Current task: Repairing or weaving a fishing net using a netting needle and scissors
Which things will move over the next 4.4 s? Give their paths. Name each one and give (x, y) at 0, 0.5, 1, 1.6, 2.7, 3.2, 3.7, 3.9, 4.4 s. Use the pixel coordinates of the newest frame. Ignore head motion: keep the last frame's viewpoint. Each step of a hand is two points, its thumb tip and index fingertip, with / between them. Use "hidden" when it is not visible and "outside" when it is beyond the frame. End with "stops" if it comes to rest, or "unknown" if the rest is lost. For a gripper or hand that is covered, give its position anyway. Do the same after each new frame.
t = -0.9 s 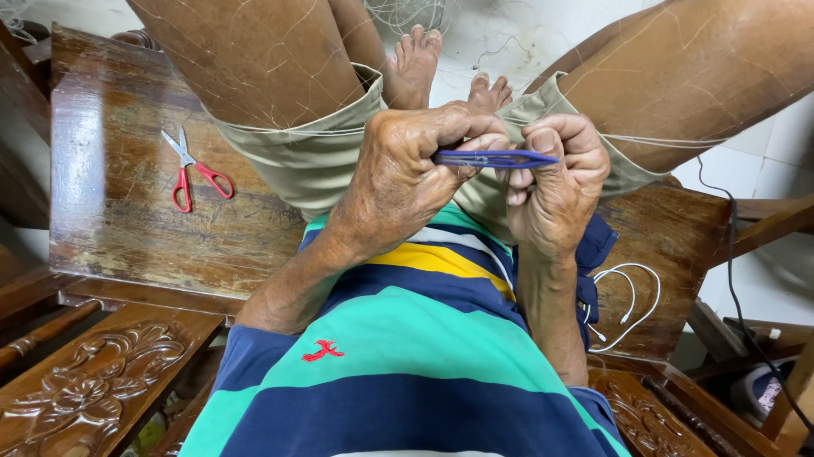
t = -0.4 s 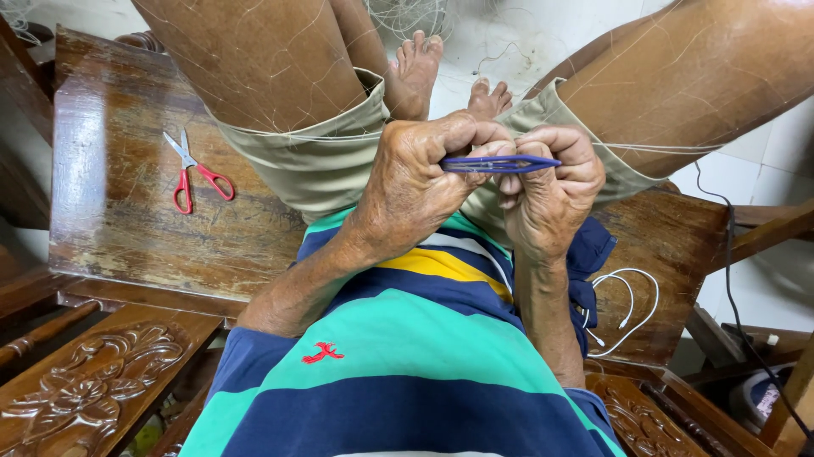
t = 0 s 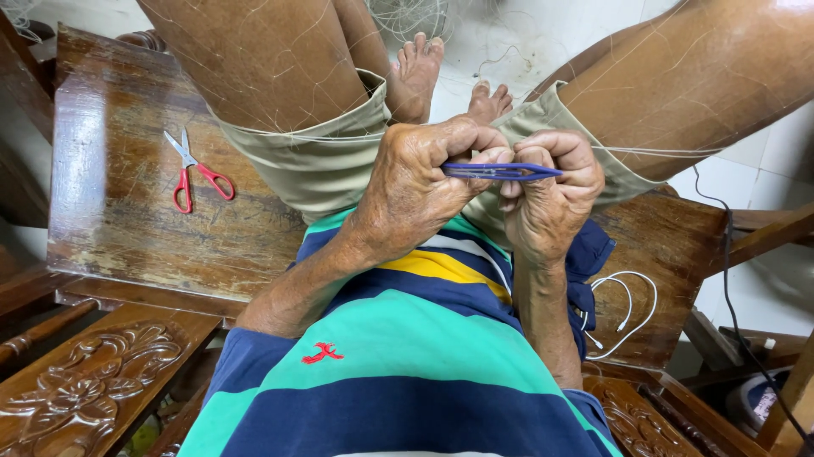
blue netting needle: (501, 171) (502, 175) (495, 176) (498, 180) (488, 179) (487, 185) (432, 196) (492, 201) (461, 107)
clear nylon fishing net: (518, 149) (514, 150) (512, 150) (511, 152) (506, 152) (505, 156) (533, 144) (539, 144) (535, 135)
left hand: (510, 157)/(502, 171) (510, 163)/(498, 176) (506, 160)/(500, 172) (511, 167)/(506, 176) (489, 169)/(490, 181) (501, 171)/(496, 188) (454, 203)/(457, 160) (494, 214)/(484, 164) (457, 156)/(459, 119)
right hand: (529, 143)/(526, 150) (529, 149)/(529, 154) (531, 151)/(528, 154) (524, 166)/(522, 162) (524, 160)/(524, 160) (526, 160)/(523, 164) (545, 166)/(538, 164) (548, 165)/(545, 167) (548, 150)/(541, 154)

